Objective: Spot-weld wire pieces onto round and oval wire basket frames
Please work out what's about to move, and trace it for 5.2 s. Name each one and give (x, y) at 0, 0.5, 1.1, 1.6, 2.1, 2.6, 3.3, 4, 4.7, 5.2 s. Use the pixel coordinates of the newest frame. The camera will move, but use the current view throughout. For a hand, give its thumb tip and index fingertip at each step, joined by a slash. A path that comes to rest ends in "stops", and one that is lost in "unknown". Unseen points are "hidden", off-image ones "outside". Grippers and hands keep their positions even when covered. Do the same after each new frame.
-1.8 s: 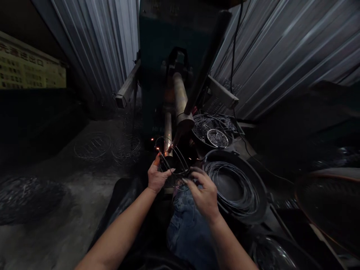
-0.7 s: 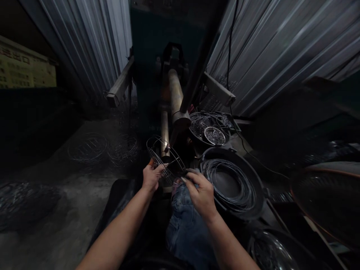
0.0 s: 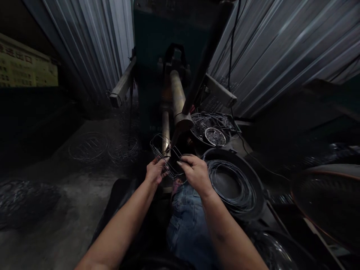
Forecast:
oval wire basket frame: (167, 156) (167, 158) (169, 159) (168, 162) (169, 163) (167, 157) (168, 157) (171, 157) (166, 155) (164, 155)
left hand: (169, 157)/(164, 157) (169, 158)/(163, 159) (169, 159)/(164, 160) (158, 159)/(164, 166) (162, 161)/(165, 167) (163, 159)/(166, 164) unknown
right hand: (180, 161)/(177, 162) (181, 166)/(179, 166) (182, 166)/(178, 167) (191, 181)/(190, 178) (191, 181)/(190, 175) (180, 172)/(179, 170) (180, 160)/(178, 160) (190, 177)/(189, 175) (179, 156)/(175, 159) (176, 157)/(173, 159)

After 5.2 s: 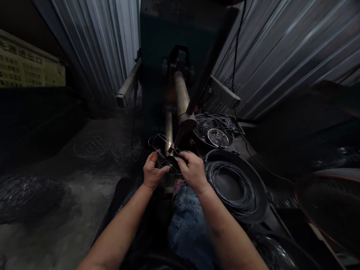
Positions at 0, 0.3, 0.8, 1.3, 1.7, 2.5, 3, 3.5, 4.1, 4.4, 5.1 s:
oval wire basket frame: (167, 154) (168, 155) (169, 153) (172, 156) (174, 158) (171, 155) (172, 158) (174, 160) (171, 161) (168, 157) (170, 157)
right hand: (179, 157)/(176, 159) (181, 157)/(178, 160) (181, 153)/(177, 158) (189, 167)/(187, 166) (189, 178)/(188, 175) (177, 155)/(173, 155) (176, 154)/(174, 154) (194, 179)/(192, 173) (188, 179)/(186, 179) (182, 168)/(179, 168) (178, 157)/(177, 156)

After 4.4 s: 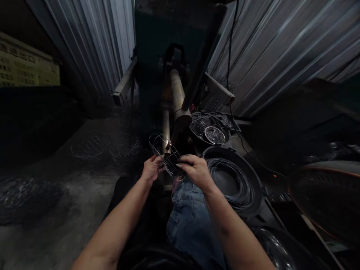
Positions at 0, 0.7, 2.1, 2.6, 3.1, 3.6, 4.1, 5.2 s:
oval wire basket frame: (166, 154) (168, 154) (167, 155) (168, 157) (167, 157) (170, 156) (173, 159) (166, 156)
right hand: (179, 164)/(177, 164) (175, 153)/(175, 153) (178, 162)/(177, 162) (178, 159)/(177, 159) (183, 164)/(180, 162) (181, 165)/(179, 162) (194, 168)/(189, 163) (180, 161)/(179, 161)

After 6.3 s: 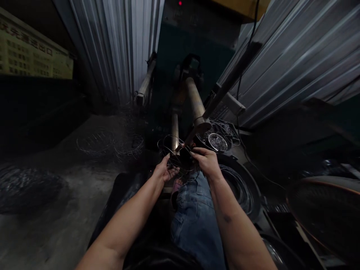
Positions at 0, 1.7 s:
oval wire basket frame: (177, 154) (242, 162)
left hand: (169, 154)/(173, 161) (260, 235)/(256, 198)
right hand: (190, 151)/(190, 149) (242, 193)/(248, 185)

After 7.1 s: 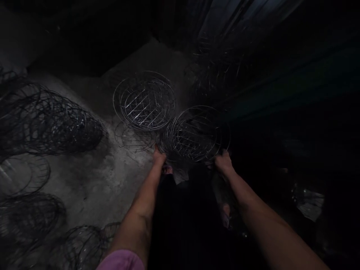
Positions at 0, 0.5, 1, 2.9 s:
oval wire basket frame: (202, 133) (185, 147) (181, 146) (225, 152)
stack of round wire racks: (191, 137) (174, 150) (170, 145) (167, 157)
left hand: (164, 154)/(157, 144) (155, 164)/(147, 158) (144, 159)/(137, 152) (161, 175)/(161, 161)
right hand: (210, 155)/(217, 148) (192, 173)/(196, 163) (183, 169)/(195, 156) (244, 189)/(256, 191)

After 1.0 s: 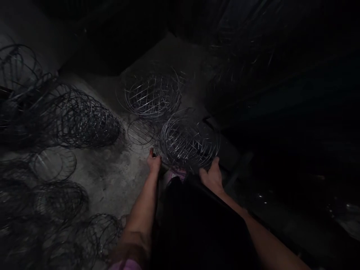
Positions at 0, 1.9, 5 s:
oval wire basket frame: (198, 144) (253, 153) hidden
stack of round wire racks: (187, 143) (184, 155) hidden
left hand: (159, 156)/(152, 148) (178, 173)/(177, 159) unknown
right hand: (200, 168)/(213, 156) (277, 195)/(292, 199) unknown

